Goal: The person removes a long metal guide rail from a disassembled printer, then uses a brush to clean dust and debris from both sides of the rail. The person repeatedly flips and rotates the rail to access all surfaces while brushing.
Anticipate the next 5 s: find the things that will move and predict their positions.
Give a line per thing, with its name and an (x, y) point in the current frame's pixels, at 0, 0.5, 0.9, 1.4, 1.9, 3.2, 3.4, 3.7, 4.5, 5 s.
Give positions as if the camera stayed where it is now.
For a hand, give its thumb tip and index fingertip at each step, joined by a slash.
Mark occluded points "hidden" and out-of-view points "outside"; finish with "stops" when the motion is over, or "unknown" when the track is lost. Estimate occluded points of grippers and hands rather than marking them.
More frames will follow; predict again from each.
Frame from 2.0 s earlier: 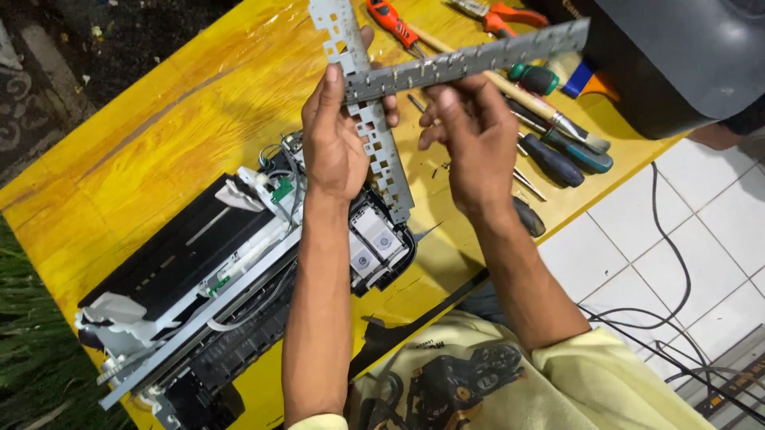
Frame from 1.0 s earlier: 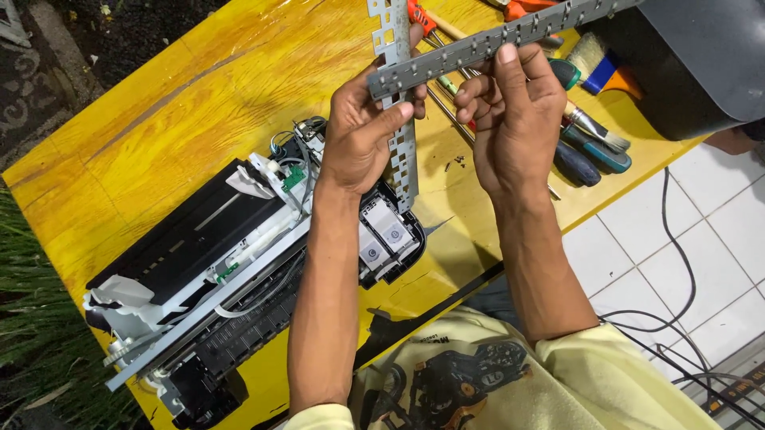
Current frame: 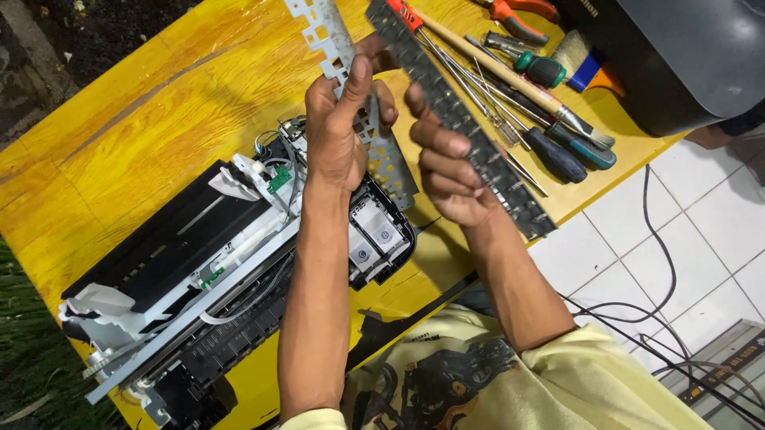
dark plastic roller strip: (460, 119) (423, 118) (415, 118) (405, 106) (397, 107) (388, 106) (385, 106) (386, 106) (369, 80) (361, 77)
left hand: (366, 72)/(386, 59) (377, 75)/(379, 80) (371, 74)/(357, 87) (358, 66)/(367, 63) (325, 59)/(365, 43) (314, 60)/(366, 38) (313, 60)/(366, 39) (314, 61)/(366, 40) (316, 60)/(364, 33) (320, 61)/(353, 35)
right hand: (460, 125)/(416, 89) (462, 122)/(410, 135) (466, 152)/(418, 154) (448, 172)/(417, 160) (411, 188)/(407, 155) (419, 186)/(404, 163) (419, 185)/(402, 163) (420, 180)/(401, 165) (412, 168)/(406, 135) (399, 169)/(401, 130)

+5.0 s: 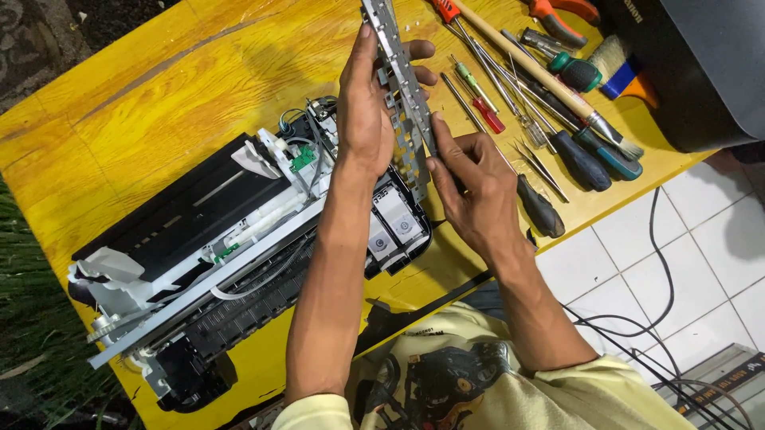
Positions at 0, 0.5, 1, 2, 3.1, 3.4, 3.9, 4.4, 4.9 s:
perforated silver metal rail: (394, 91) (395, 90) (404, 94) (399, 103) (396, 111) (396, 112) (398, 92) stops
dark plastic roller strip: (400, 62) (396, 61) (408, 61) (537, 83) (507, 130) (476, 134) (453, 91) (448, 89) (432, 74)
left hand: (362, 41)/(397, 17) (360, 42)/(398, 21) (384, 46)/(391, 8) (370, 38)/(401, 15) (404, 53)/(417, 54) (405, 51)/(414, 47) (352, 43)/(416, 32) (362, 44)/outside (364, 44)/outside
right hand: (429, 161)/(435, 122) (423, 168)/(427, 130) (447, 157)/(436, 123) (474, 149)/(473, 108) (537, 139)/(472, 144) (539, 179)/(483, 171) (501, 180)/(475, 162) (494, 178)/(467, 154) (473, 185)/(468, 145)

